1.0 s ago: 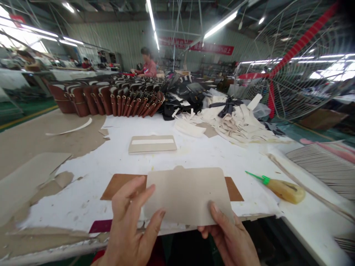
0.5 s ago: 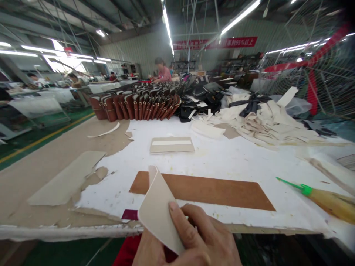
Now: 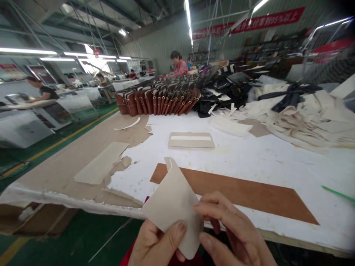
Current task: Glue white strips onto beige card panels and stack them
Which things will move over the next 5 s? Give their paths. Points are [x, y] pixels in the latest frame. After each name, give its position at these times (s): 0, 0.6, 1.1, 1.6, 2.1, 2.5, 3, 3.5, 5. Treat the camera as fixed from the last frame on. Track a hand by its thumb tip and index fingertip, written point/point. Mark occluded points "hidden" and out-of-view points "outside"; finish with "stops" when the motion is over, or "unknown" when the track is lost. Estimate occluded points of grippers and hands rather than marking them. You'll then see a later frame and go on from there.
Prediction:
beige card panel: [173, 203] [185, 205] [180, 199] [193, 187] [226, 198] [222, 197] [220, 194] [217, 195] [217, 195]
glue bottle with green nozzle: [343, 195] [343, 195] [343, 195] [343, 195] [343, 195] [343, 195] [343, 195] outside [298, 187]
left hand: [185, 221]/[188, 225] [203, 229]/[200, 240] [188, 211]/[189, 218] [213, 204]/[210, 200] [193, 213]/[201, 207] [191, 206]/[198, 200] [192, 202]/[196, 194] unknown
right hand: [203, 232]/[194, 213] [200, 223]/[198, 232] [208, 215]/[215, 231] [223, 235]/[211, 209] [262, 210]/[268, 198] [262, 213]/[263, 204] [258, 209]/[259, 204] outside [303, 214]/[307, 200]

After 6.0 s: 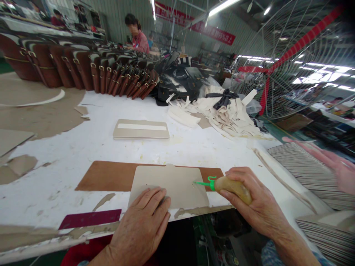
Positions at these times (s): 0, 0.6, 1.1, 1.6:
glue bottle with green nozzle: [230, 188] [225, 184] [183, 184] [174, 184]
left hand: [167, 211]/[172, 201] [159, 215]/[168, 205] [135, 208]/[142, 201] [134, 209]/[140, 204]
right hand: [223, 189]/[225, 179] [218, 183]/[225, 173] [178, 184]/[183, 175] [169, 185]/[170, 176]

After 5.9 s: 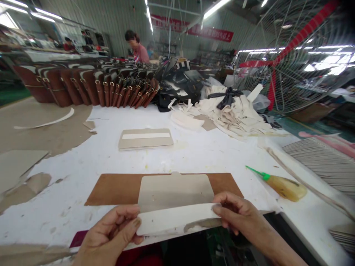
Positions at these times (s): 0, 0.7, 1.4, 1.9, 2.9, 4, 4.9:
white strip: [176, 218] [174, 196] [174, 195] [174, 196] [184, 198] [181, 199] [180, 197]
left hand: [142, 212]/[138, 210] [142, 195]/[137, 188] [142, 194]/[136, 186] [142, 195]/[136, 188] [144, 211]/[153, 205] [141, 196]/[146, 186] [144, 213]/[158, 198]
right hand: [212, 205]/[214, 210] [207, 189]/[210, 193] [207, 189]/[210, 194] [208, 189]/[211, 194] [208, 197]/[210, 200] [209, 197]/[212, 199] [209, 195]/[206, 198]

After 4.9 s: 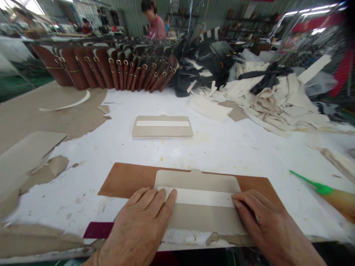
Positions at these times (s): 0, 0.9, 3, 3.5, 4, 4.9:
beige card panel: [198, 201] [198, 201] [163, 129] stops
beige card panel: [23, 157] [23, 157] [26, 167] outside [73, 211] [203, 254]
white strip: [198, 197] [196, 196] [163, 126] stops
left hand: [158, 212]/[173, 196] [167, 220]/[170, 198] [27, 181]/[21, 173] outside [19, 175]/[62, 188] outside/[208, 258]
right hand: [237, 203]/[232, 203] [247, 217]/[226, 199] unknown

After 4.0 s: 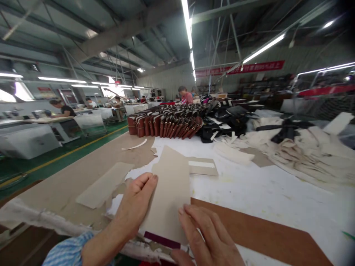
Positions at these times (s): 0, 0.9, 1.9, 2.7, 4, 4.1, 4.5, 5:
beige card panel: [169, 194] [228, 228] [215, 238] [210, 232] [202, 222] [206, 217] [225, 237] [224, 228]
left hand: [160, 174]/[160, 186] [238, 262]/[235, 255] [220, 265]/outside outside [219, 262]/[222, 259] outside/[229, 264] outside/[224, 258] [210, 248]/[221, 240]
right hand: [185, 245]/[179, 216] [261, 258]/[249, 243] outside/[227, 260] outside outside/[214, 249] outside/[222, 249] [269, 251]/[266, 245] [271, 243]/[268, 237]

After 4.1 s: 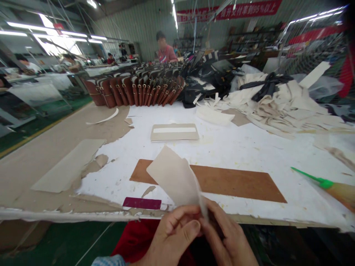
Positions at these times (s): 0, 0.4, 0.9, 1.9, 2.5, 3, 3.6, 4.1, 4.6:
beige card panel: [180, 181] [199, 193] [199, 185] stops
glue bottle with green nozzle: [343, 192] [343, 192] [343, 192] hidden [308, 208] [286, 201] [288, 202] [274, 196] [286, 203]
left hand: [197, 224]/[201, 213] [187, 218]/[198, 208] [186, 203]/[196, 194] [202, 214]/[208, 200] [205, 215]/[209, 202] [209, 218]/[210, 204] stops
right hand: [202, 221]/[196, 203] [234, 194]/[232, 189] [236, 186]/[234, 183] unknown

